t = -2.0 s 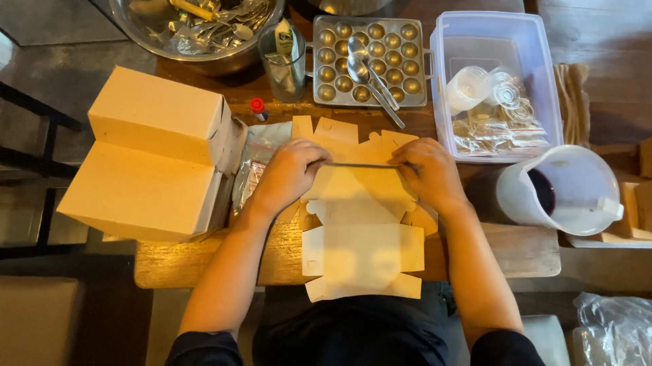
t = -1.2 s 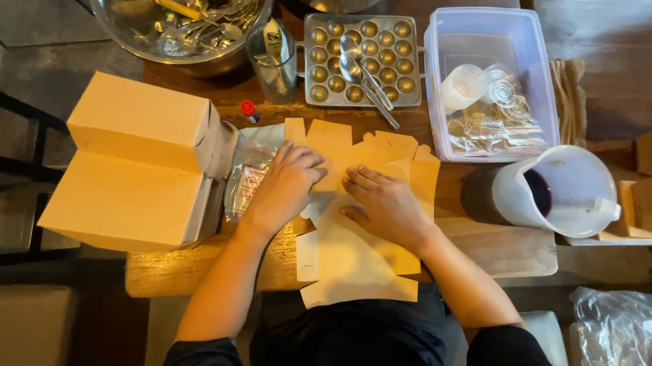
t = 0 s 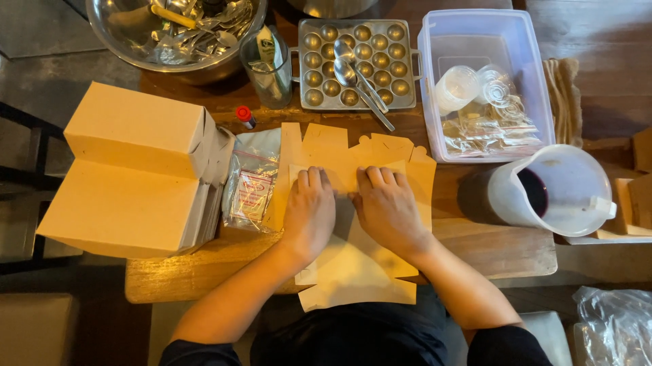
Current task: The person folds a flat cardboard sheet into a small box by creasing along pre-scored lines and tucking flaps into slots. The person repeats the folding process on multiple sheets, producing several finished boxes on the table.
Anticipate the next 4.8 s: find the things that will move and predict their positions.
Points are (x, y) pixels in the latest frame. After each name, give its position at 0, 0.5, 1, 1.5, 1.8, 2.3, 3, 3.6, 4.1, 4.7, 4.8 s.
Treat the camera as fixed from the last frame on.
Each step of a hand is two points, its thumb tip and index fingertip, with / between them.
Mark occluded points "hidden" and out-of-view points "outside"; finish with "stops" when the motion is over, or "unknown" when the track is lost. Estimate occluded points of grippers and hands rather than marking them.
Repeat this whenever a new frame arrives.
left hand: (330, 189)/(320, 173) (329, 183)/(328, 172) (323, 182)/(325, 172) (335, 190)/(333, 173) (359, 204)/(365, 181) (338, 196)/(323, 171) (335, 198)/(321, 170) (340, 186)/(354, 171) (326, 167)/(319, 154) (328, 171)/(325, 161) (334, 172)/(327, 158)
right hand: (353, 197)/(362, 171) (349, 195)/(337, 172) (369, 185)/(362, 174) (376, 181)/(379, 170) (380, 185)/(375, 169) (361, 189)/(363, 170) (362, 198)/(363, 168) (370, 187)/(367, 175) (390, 161)/(402, 148) (382, 160)/(386, 158) (378, 163)/(384, 160)

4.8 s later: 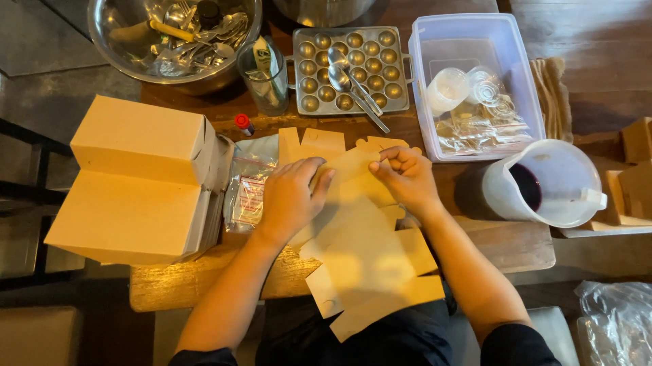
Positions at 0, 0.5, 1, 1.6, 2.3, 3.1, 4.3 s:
die-cut brown cardboard box blank: (357, 236) (349, 245) (348, 245) (347, 246) (348, 244) (356, 244) (349, 247)
left hand: (333, 175)/(326, 162) (336, 175)/(327, 170) (336, 176)/(330, 170) (336, 175)/(330, 170) (338, 178)/(332, 158) (346, 183)/(338, 178) (348, 187)/(341, 183)
right hand: (376, 165)/(381, 161) (359, 177)/(362, 170) (350, 181)/(359, 180) (358, 178)/(359, 179) (344, 178)/(348, 181) (356, 181)/(358, 183) (357, 178)/(359, 175)

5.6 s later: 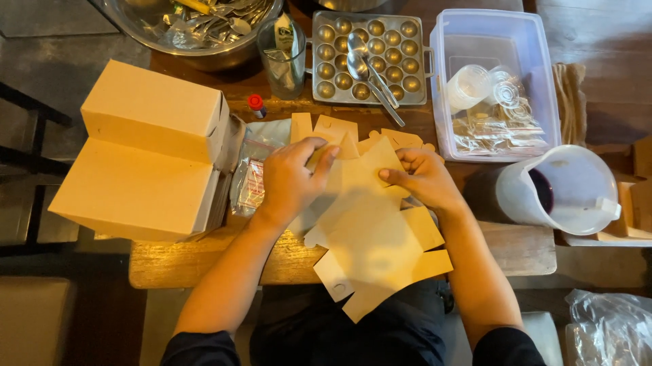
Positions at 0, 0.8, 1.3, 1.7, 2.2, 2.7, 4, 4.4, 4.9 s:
die-cut brown cardboard box blank: (361, 219) (364, 220) (359, 224) (356, 228) stops
left hand: (337, 152)/(328, 145) (346, 157)/(331, 144) (356, 167)/(337, 144) (354, 176)/(337, 146) (347, 187)/(341, 151) (349, 190)/(344, 150) (347, 190)/(345, 148) (346, 187)/(344, 141) (347, 191)/(344, 143)
right hand: (379, 176)/(383, 168) (383, 182)/(379, 169) (363, 197)/(371, 195) (371, 197)/(380, 201) (369, 199)/(384, 203) (365, 186)/(385, 197) (360, 188)/(384, 201) (367, 194)/(386, 202) (374, 212)/(393, 213)

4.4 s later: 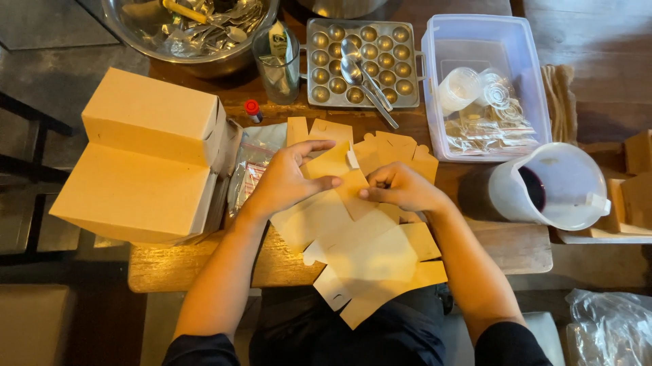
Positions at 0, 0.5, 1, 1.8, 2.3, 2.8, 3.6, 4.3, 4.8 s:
die-cut brown cardboard box blank: (352, 230) (352, 233) (354, 210) (338, 154) (340, 160) (342, 166) (338, 165) stops
left hand: (340, 187)/(338, 143) (341, 191)/(338, 145) (327, 162)/(314, 124) (327, 154)/(314, 128) (326, 160)/(318, 136) (329, 165)/(325, 140) (324, 165)/(320, 137) stops
right hand: (362, 195)/(381, 202) (369, 213)/(387, 213) (392, 207)/(383, 192) (381, 166)/(387, 163) (383, 188)/(380, 179) (385, 180)/(377, 182) (376, 180)/(390, 206) (368, 192)/(394, 209) (367, 195)/(393, 209)

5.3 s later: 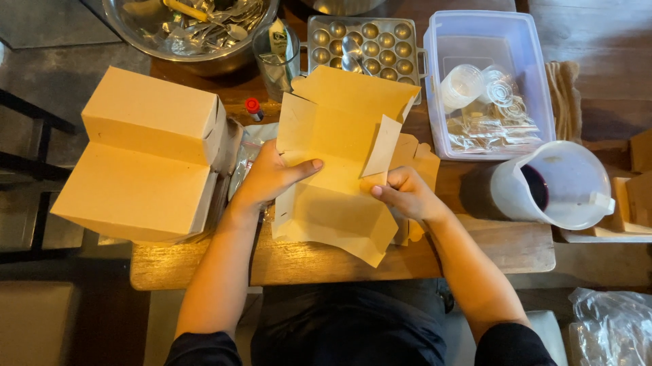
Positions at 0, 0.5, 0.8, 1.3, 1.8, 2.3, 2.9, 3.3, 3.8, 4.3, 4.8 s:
die-cut brown cardboard box blank: (337, 165) (339, 167) (342, 160) (333, 142) (335, 143) (338, 141) (332, 138) (330, 135) (324, 133) (319, 128) (318, 133)
left hand: (324, 166)/(320, 137) (326, 168)/(324, 146) (324, 161)/(318, 147) (312, 148)/(304, 134) (315, 150)/(309, 136) (314, 152)/(310, 142) (309, 146)/(310, 137) (304, 145)/(305, 135) (300, 141)/(300, 131) (295, 139)/(294, 128) (295, 138)/(293, 129)
right hand: (371, 192)/(390, 207) (382, 175)/(393, 197) (390, 171)/(389, 167) (386, 164)/(377, 148) (384, 163)/(385, 182) (386, 160)/(401, 184) (375, 177)/(395, 197) (372, 180)/(393, 199) (364, 190)/(390, 205) (362, 198)/(385, 213) (352, 217)/(385, 220)

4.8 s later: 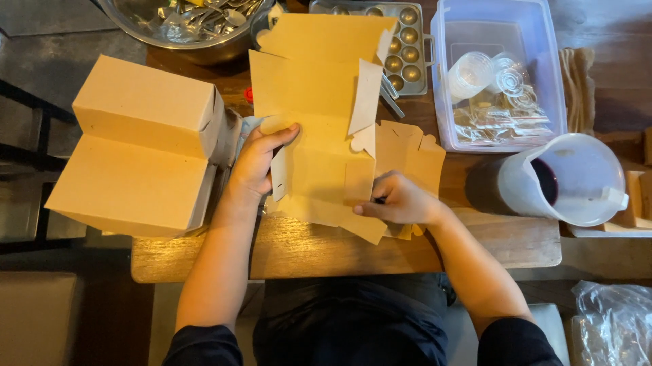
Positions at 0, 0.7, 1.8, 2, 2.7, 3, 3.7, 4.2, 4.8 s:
die-cut brown cardboard box blank: (320, 124) (302, 111) (308, 110) stops
right hand: (355, 211)/(389, 214) (395, 159)/(381, 167) (405, 139)/(404, 147) (436, 135)/(408, 152) (406, 163)/(387, 172) (387, 161)/(392, 175) (385, 173)/(393, 194) (379, 169)/(389, 194) (376, 174)/(370, 181)

